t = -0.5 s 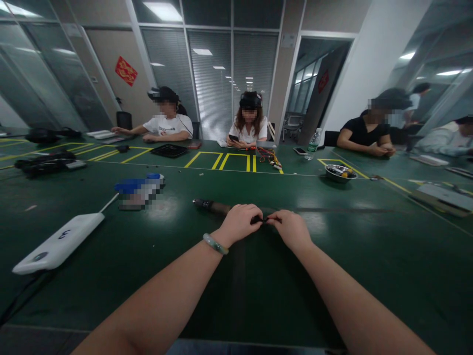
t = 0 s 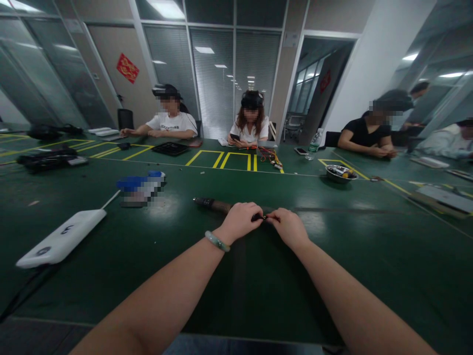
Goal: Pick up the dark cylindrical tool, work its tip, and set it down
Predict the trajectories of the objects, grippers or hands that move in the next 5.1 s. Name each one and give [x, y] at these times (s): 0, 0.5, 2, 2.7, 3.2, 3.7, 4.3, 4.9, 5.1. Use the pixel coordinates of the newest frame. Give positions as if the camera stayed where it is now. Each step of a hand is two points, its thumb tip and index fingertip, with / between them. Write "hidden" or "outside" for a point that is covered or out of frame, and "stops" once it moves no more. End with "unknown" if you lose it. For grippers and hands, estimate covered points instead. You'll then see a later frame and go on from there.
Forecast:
dark cylindrical tool with cable: [229, 208] [229, 209] [364, 215] [364, 215] [364, 215] [364, 215] [364, 215] [372, 217] [374, 217]
left hand: [262, 221]/[262, 217] [261, 221]/[263, 215] [259, 219]/[255, 205] [257, 216]/[255, 206] [252, 226]/[256, 208] [253, 227]/[257, 209] [258, 222]/[257, 205] unknown

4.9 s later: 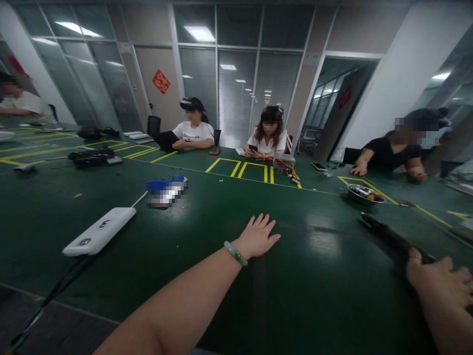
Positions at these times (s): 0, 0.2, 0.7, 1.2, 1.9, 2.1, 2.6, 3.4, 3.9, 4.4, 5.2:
dark cylindrical tool with cable: [408, 249] [409, 249] [405, 245] [314, 222] [253, 220] [253, 221] [253, 222] [252, 226] stops
right hand: [411, 251]/[452, 250] [407, 249]/[440, 254] [416, 252]/[430, 250] [322, 228]/[324, 221] [301, 236]/[305, 232] [300, 231]/[304, 228] [303, 244]/[310, 238] [296, 244]/[297, 246] [291, 244]/[293, 248] stops

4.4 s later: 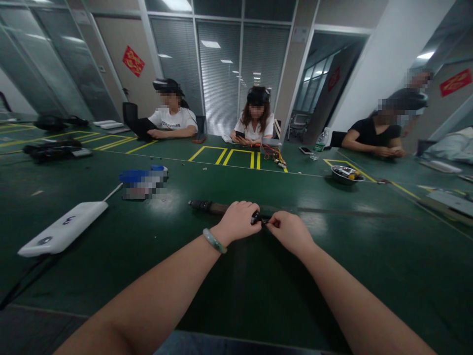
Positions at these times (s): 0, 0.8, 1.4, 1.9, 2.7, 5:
dark cylindrical tool with cable: [226, 210] [225, 210] [226, 210] [225, 210] [226, 210] [374, 225]
right hand: [271, 224]/[271, 227] [270, 224]/[271, 227] [271, 222]/[271, 225] [272, 221]/[272, 224] [271, 219]/[270, 220] [363, 217]/[369, 203]

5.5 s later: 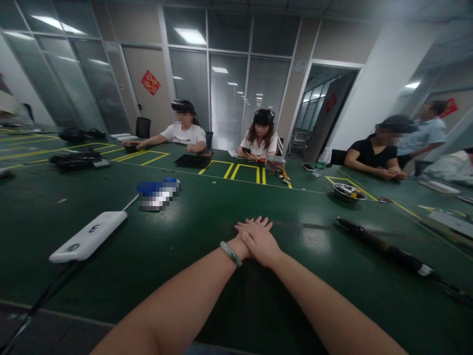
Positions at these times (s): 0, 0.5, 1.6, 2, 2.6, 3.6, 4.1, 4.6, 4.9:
dark cylindrical tool with cable: [380, 246] [380, 246] [379, 244] [367, 239] [247, 222] [234, 226] stops
right hand: [241, 234]/[235, 227] [246, 237]/[242, 218] [412, 269]/[420, 254] [393, 254]/[400, 251] [267, 230]/[268, 219] [293, 232]/[295, 232] [290, 234]/[290, 236] [286, 234]/[283, 233] [281, 231]/[278, 231]

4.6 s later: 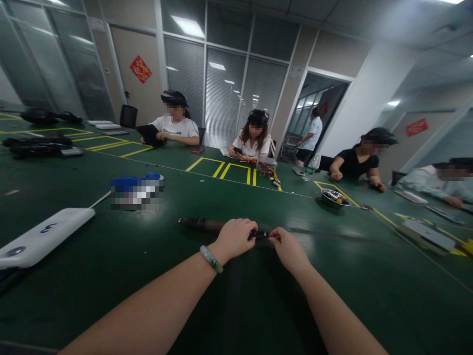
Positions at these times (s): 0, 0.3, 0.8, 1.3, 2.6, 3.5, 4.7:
right hand: [273, 239]/[271, 238] [269, 236]/[266, 236] [269, 236]/[266, 236] [267, 238]/[266, 238] [266, 238]/[265, 239] [264, 238]/[264, 238] [263, 239]/[260, 233]

